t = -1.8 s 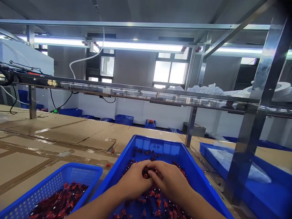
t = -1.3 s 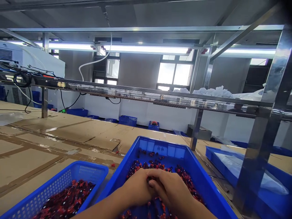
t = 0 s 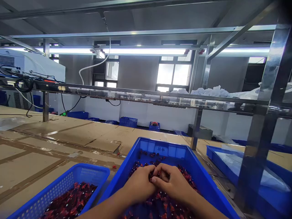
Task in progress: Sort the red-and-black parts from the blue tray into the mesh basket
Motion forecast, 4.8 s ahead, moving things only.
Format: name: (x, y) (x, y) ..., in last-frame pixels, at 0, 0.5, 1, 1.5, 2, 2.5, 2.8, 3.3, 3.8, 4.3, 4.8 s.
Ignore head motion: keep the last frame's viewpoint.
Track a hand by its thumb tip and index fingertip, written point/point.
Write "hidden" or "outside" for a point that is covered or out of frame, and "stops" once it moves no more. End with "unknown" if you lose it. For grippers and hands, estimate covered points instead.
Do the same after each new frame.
handful of red-and-black parts: (152, 176) (153, 177) (169, 169) (153, 174) (153, 177) (154, 173) (154, 173) (169, 174) (152, 171) (152, 168) (154, 169)
left hand: (159, 184)/(161, 181) (160, 185)/(160, 183) (160, 186)/(159, 182) (160, 181)/(161, 177) (159, 179)/(158, 181) (160, 180)/(161, 175) (160, 179)/(160, 175) (160, 178)/(160, 175) (161, 171)/(162, 170) (160, 169)/(159, 171) (160, 172)/(161, 173)
right hand: (156, 178)/(157, 178) (158, 174)/(158, 177) (168, 166)/(169, 170) (159, 163)/(164, 172) (157, 171)/(158, 174) (160, 162)/(160, 167) (164, 158)/(162, 162) (166, 156)/(164, 164) (156, 165)/(159, 175) (161, 166)/(159, 165) (160, 171)/(155, 166)

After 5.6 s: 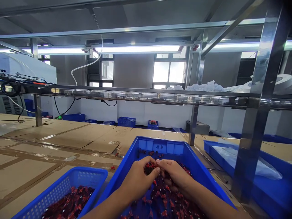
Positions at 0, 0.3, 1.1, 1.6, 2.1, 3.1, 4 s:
handful of red-and-black parts: (151, 168) (151, 168) (164, 165) (172, 167) (164, 168) (166, 172) (160, 173)
left hand: (159, 168)/(159, 168) (159, 170)/(160, 167) (158, 165)/(155, 169) (157, 165)/(153, 170) (154, 158)/(150, 167) (152, 156)/(153, 166) (153, 158)/(149, 168)
right hand: (157, 158)/(162, 173) (156, 163)/(161, 173) (162, 154)/(161, 161) (164, 154)/(166, 161) (160, 157)/(161, 162) (156, 168)/(155, 165) (152, 173)/(148, 169)

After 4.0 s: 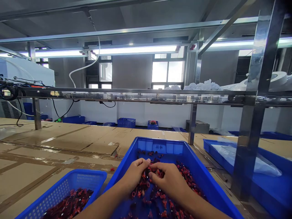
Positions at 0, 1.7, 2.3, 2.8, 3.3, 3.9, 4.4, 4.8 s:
handful of red-and-black parts: hidden hidden (145, 174) (143, 180) (141, 177) (140, 178) (140, 180) (141, 183)
right hand: (151, 173)/(146, 169) (57, 193)/(63, 190) (140, 204)/(141, 194) (141, 189)/(143, 185) (153, 187)/(157, 181) (153, 183)/(153, 185) (144, 198)/(141, 190) (145, 197)/(141, 192)

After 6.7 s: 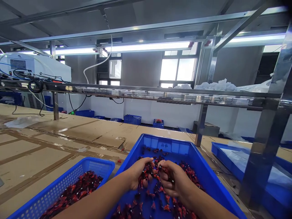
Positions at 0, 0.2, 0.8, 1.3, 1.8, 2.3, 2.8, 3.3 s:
left hand: (153, 158)/(153, 166) (154, 158)/(154, 168) (157, 159)/(157, 172) (157, 158)/(157, 171) (152, 154)/(152, 162) (157, 158)/(155, 168) (154, 155)/(156, 164) (157, 152)/(160, 165)
right hand: (161, 163)/(163, 171) (162, 163)/(163, 171) (150, 181)/(152, 174) (150, 178)/(150, 170) (167, 159)/(164, 173) (154, 176)/(149, 170) (154, 171)/(148, 166) (161, 159)/(158, 166)

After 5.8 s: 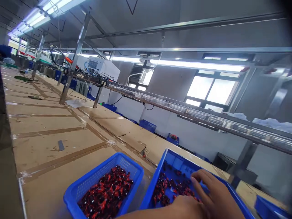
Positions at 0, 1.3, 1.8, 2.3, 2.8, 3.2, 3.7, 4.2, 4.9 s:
left hand: outside/(204, 218) (202, 201)/(202, 175) (211, 201)/(219, 203) (216, 204)/(216, 201) (198, 205)/(197, 175) (208, 205)/(206, 186) (207, 208)/(213, 211) (219, 208)/(209, 183) (200, 173)/(207, 197)
right hand: (190, 180)/(189, 182) (207, 198)/(208, 196) (216, 206)/(212, 197) (220, 189)/(215, 188) (211, 210)/(199, 197) (206, 201)/(201, 201) (208, 206)/(200, 195) (214, 192)/(211, 195) (215, 200)/(206, 187)

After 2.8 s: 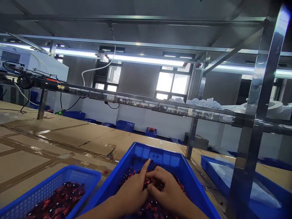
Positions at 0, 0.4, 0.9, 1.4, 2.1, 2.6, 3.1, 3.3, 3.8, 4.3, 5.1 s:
handful of red-and-black parts: (148, 182) (146, 179) (146, 181) (149, 177) (144, 181) (143, 181) (141, 185) (143, 181) (147, 177) (147, 179) (145, 183)
left hand: (146, 187)/(148, 160) (152, 184)/(155, 167) (150, 187)/(158, 186) (158, 183)/(156, 164) (145, 158)/(153, 177) (146, 158)/(152, 171) (148, 162)/(153, 175) (147, 162)/(152, 174) (148, 163)/(151, 174) (149, 165)/(152, 172) (146, 161)/(153, 172)
right hand: (154, 187)/(144, 181) (150, 181)/(146, 183) (149, 185)/(143, 178) (156, 170)/(155, 174) (154, 177)/(149, 169) (158, 172)/(157, 175) (146, 190)/(144, 184) (150, 177)/(152, 180) (156, 167)/(154, 176) (147, 179)/(148, 174) (148, 177)/(149, 183)

